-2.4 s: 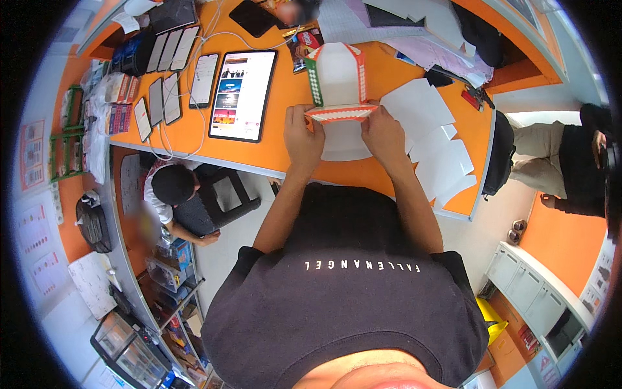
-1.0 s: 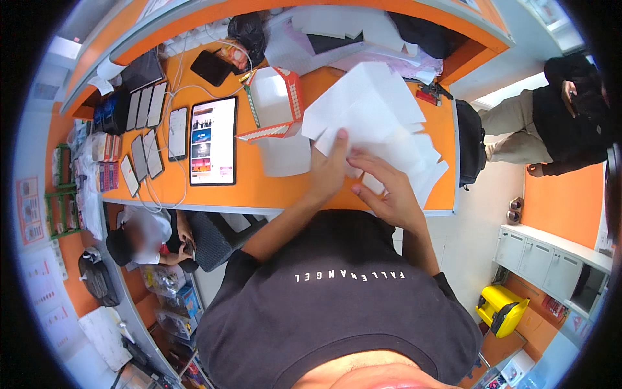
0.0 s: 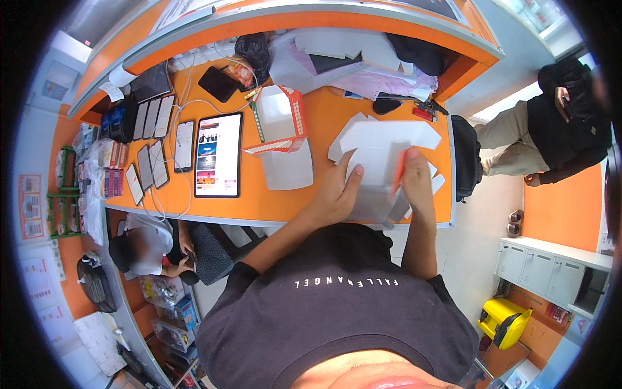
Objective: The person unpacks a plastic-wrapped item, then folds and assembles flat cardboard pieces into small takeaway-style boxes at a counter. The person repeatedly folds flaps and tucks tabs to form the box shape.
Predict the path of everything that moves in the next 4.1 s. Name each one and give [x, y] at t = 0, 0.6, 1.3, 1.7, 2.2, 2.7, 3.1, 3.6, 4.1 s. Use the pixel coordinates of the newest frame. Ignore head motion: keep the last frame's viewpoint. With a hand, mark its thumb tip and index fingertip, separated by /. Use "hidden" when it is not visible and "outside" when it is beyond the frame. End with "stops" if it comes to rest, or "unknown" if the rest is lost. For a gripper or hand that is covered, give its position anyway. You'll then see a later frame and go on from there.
printed cardboard takeaway box: [380, 165] [371, 172] [373, 154] [375, 148] [373, 151] [377, 150] [367, 169] [375, 164] [374, 170]
left hand: [361, 169]/[359, 148] [355, 170]/[365, 140] [342, 155]/[344, 139] [352, 161]/[352, 150] [352, 162]/[351, 154] [358, 172]/[356, 159] [341, 156]/[333, 146] [354, 161]/[321, 125] [360, 149]/[359, 128]
right hand: [406, 149]/[400, 152] [379, 156]/[383, 140] [376, 169]/[388, 152] [367, 161]/[369, 147] [363, 161]/[363, 152] [364, 160]/[365, 154] [365, 174]/[366, 163] [405, 160]/[413, 149] [391, 173]/[389, 162]

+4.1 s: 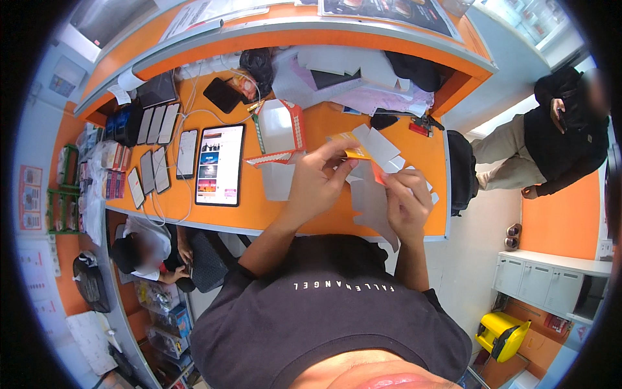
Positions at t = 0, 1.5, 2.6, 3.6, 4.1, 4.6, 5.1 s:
printed cardboard takeaway box: [370, 183] [354, 186] [345, 188] [281, 278] [275, 341] [297, 360] [292, 336]
left hand: [356, 162]/[355, 142] [356, 185]/[356, 161] [368, 187]/[367, 164] [259, 267]/[234, 264] [257, 343]/[249, 342] [303, 373]/[290, 374] [292, 331]/[270, 321]
right hand: [386, 185]/[383, 174] [371, 183]/[369, 174] [385, 175]/[385, 167] [264, 253]/[251, 250] [274, 332]/[257, 339] [290, 339]/[284, 342] [278, 325]/[270, 330]

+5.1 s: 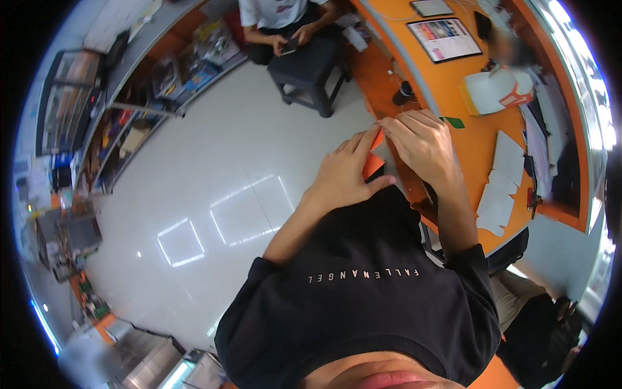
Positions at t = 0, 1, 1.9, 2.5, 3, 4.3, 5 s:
printed cardboard takeaway box: [377, 160] [488, 71] [479, 84] [486, 83] [488, 71] [457, 27] [433, 29]
left hand: [373, 158]/[378, 128] [445, 62]/[456, 57] [457, 47]/[457, 47] [463, 52]/[462, 48] [464, 51]/[462, 33] [462, 21]/[464, 22] [452, 47]/[452, 33]
right hand: [397, 136]/[392, 127] [472, 70]/[477, 65] [460, 59]/[466, 53] [460, 55]/[468, 49] [457, 61]/[466, 52] [472, 57]/[474, 42] [476, 42]/[482, 37]

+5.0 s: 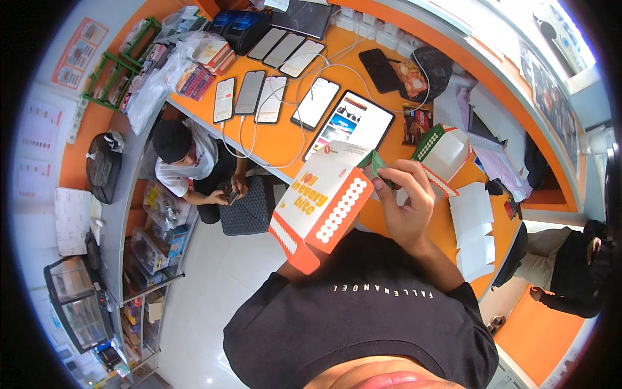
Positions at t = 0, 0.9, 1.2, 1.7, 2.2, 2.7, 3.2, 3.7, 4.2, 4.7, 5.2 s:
printed cardboard takeaway box: [326, 199] [329, 196] [331, 209] [339, 187] [356, 202] [347, 180] [364, 188] [377, 199] [376, 213] [388, 201] [386, 194]
left hand: [357, 184]/[349, 168] [358, 196]/[348, 174] [357, 199]/[348, 176] [365, 193]/[356, 171] [328, 208]/[312, 191] [314, 169]/[305, 152] [334, 177]/[332, 159] [344, 189]/[353, 166] [349, 198]/[360, 178] [362, 193]/[369, 168] [349, 181]/[346, 166]
right hand: [378, 181]/[382, 170] [375, 194]/[378, 188] [380, 197]/[385, 189] [382, 199]/[377, 182] [386, 192]/[380, 184] [390, 174]/[371, 167] [386, 175]/[394, 167] [371, 191]/[373, 177] [386, 184]/[386, 174] [376, 178]/[433, 156] [372, 183]/[380, 174]

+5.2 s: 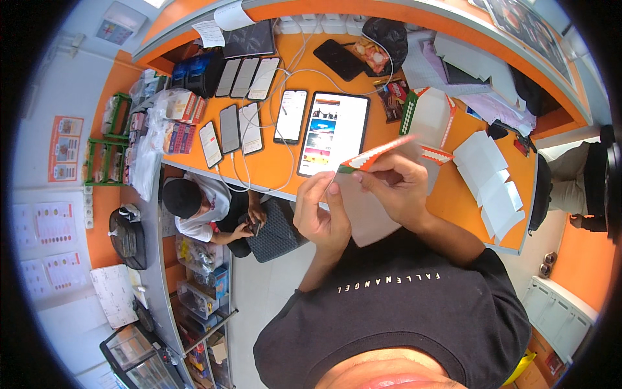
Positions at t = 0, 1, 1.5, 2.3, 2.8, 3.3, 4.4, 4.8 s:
printed cardboard takeaway box: [374, 185] [381, 193] [384, 186] [370, 193] [351, 202] [358, 196] [363, 187] [359, 175]
left hand: [334, 185]/[326, 173] [353, 188]/[351, 180] [361, 191]/[360, 173] [333, 182]/[324, 172] [303, 177]/[291, 175] [343, 185]/[326, 162] [351, 185]/[335, 157] [349, 182]/[329, 138]
right hand: [358, 179]/[362, 168] [370, 189]/[368, 177] [371, 184]/[370, 168] [350, 213]/[341, 182] [372, 195]/[379, 184] [371, 189]/[366, 181] [379, 188]/[376, 178] [380, 187]/[374, 180]

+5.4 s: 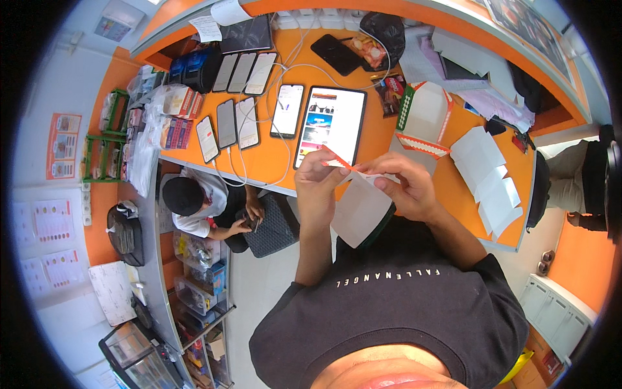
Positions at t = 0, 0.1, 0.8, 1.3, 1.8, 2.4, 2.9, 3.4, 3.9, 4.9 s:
printed cardboard takeaway box: [423, 130] [423, 130] [423, 130] [423, 130] [423, 130] [423, 130] [423, 130] [423, 130] [423, 130] [424, 98]
printed cardboard takeaway box: [360, 194] [362, 192] [351, 188] [354, 191] [352, 190] [362, 182] [381, 205] [417, 200] [430, 152] [419, 140]
left hand: [345, 168]/[332, 152] [349, 163]/[330, 146] [348, 181]/[338, 162] [350, 184]/[338, 166] [350, 180]/[340, 164] [365, 188]/[348, 165] [337, 191]/[332, 174] [404, 175]/[398, 177] [403, 119]/[387, 86] [401, 111]/[410, 109]
right hand: [375, 182]/[369, 172] [375, 176]/[371, 165] [372, 180]/[368, 172] [371, 182]/[369, 172] [370, 185]/[365, 173] [373, 179]/[375, 162] [392, 186]/[394, 180] [427, 194]/[430, 192] [473, 136]/[457, 131] [436, 116]/[443, 119]

